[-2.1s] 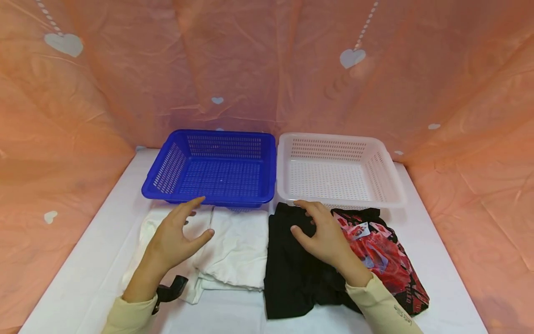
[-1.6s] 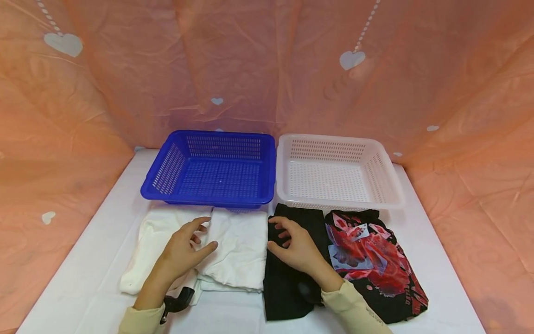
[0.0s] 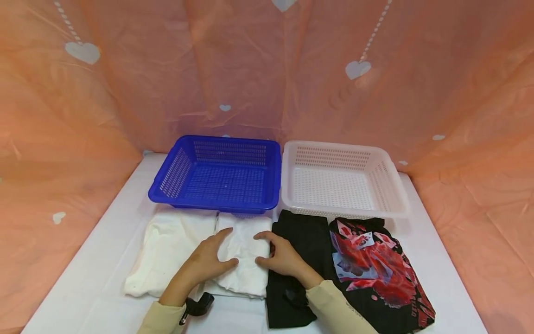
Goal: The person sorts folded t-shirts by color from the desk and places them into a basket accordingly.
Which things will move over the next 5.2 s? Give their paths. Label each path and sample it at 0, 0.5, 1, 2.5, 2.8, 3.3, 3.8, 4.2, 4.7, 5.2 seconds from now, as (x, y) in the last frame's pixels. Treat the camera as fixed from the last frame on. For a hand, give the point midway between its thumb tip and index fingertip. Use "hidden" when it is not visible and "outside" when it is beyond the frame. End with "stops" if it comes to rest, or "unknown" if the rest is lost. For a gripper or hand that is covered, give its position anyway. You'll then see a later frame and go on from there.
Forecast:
small folded white t-shirt: (242, 254) (244, 253) (241, 253) (243, 230) (241, 217) (235, 193) (229, 167) (227, 158) (225, 164) (224, 170)
left hand: (230, 244) (232, 241) (227, 240) (221, 219) (216, 208) (211, 188) (206, 165) (208, 155) (208, 161) (208, 166)
right hand: (252, 249) (251, 248) (248, 247) (257, 223) (258, 212) (257, 189) (250, 175) (244, 165) (239, 168) (237, 172)

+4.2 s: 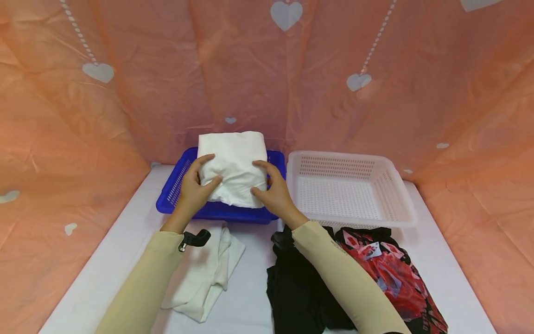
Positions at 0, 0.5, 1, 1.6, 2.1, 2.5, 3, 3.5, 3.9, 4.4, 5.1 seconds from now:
small folded white t-shirt: (233, 169) (231, 175) (230, 181) (232, 188) stops
left hand: (214, 166) (214, 172) (214, 177) (216, 186) (216, 190) (212, 188) (211, 179) (202, 203) (182, 230) (158, 248) (166, 252)
right hand: (249, 176) (244, 178) (243, 182) (246, 190) (246, 193) (244, 191) (238, 184) (234, 198) (231, 225) (228, 247) (216, 257)

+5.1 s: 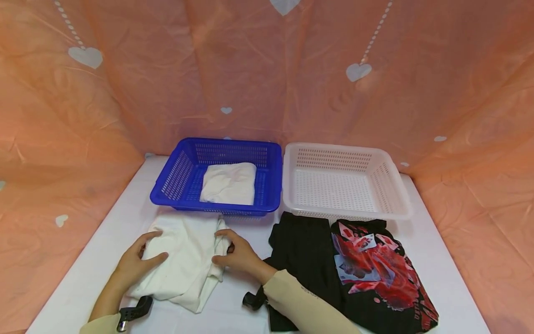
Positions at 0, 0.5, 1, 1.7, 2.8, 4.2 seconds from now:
larger folded off-white t-shirt: (185, 260) (187, 263) (189, 264) (191, 255) (200, 204) (221, 163)
left hand: (161, 243) (168, 250) (172, 251) (172, 242) (174, 200) (198, 159)
right hand: (211, 248) (203, 253) (203, 253) (204, 246) (223, 201) (241, 162)

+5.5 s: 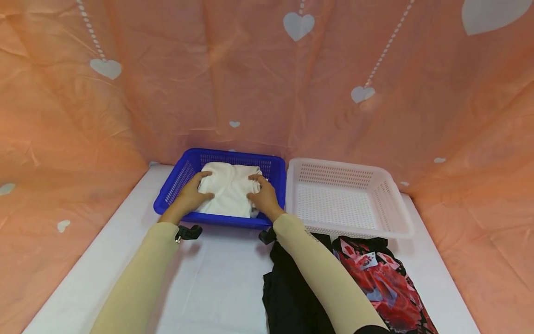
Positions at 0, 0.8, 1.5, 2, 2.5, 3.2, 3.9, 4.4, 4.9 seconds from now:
left hand: (208, 183) (206, 188) (213, 179) (245, 202) (273, 235) (278, 265) (285, 268) (291, 275) (292, 271)
right hand: (245, 186) (245, 194) (251, 189) (280, 204) (315, 234) (323, 268) (314, 266) (305, 272) (307, 270)

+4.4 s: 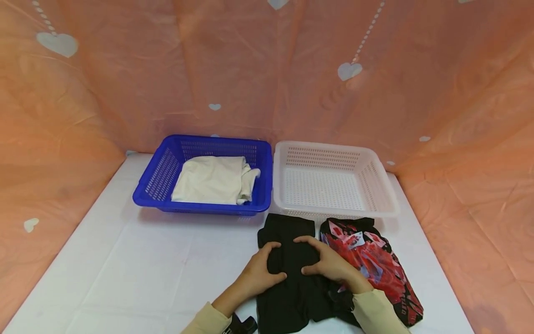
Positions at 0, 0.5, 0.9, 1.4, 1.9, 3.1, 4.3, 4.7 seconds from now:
folded plain black t-shirt: (293, 271) (293, 271) (296, 266) (303, 246) (318, 208) (331, 166) (324, 181) (325, 185)
left hand: (281, 259) (281, 256) (280, 255) (283, 240) (295, 206) (310, 165) (307, 175) (304, 181)
right hand: (294, 256) (296, 254) (302, 254) (316, 237) (331, 205) (342, 164) (332, 174) (333, 178)

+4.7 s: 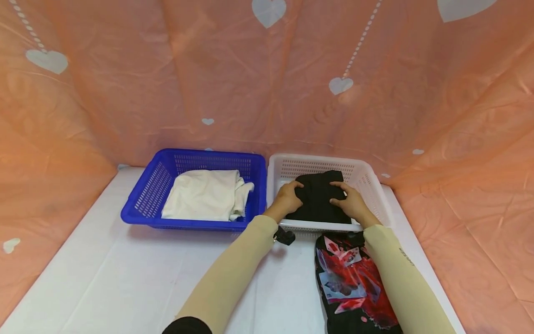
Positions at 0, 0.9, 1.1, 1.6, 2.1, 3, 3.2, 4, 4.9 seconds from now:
black t-shirt with red print: (362, 287) (362, 287) (362, 287) (362, 287) (362, 287) (362, 290) (360, 292) (349, 293) (346, 253)
left hand: (299, 195) (308, 188) (314, 198) (331, 241) (331, 267) (337, 273) (337, 277) (332, 279) (330, 237)
right hand: (328, 191) (341, 192) (346, 197) (362, 238) (379, 271) (368, 278) (365, 278) (355, 280) (367, 243)

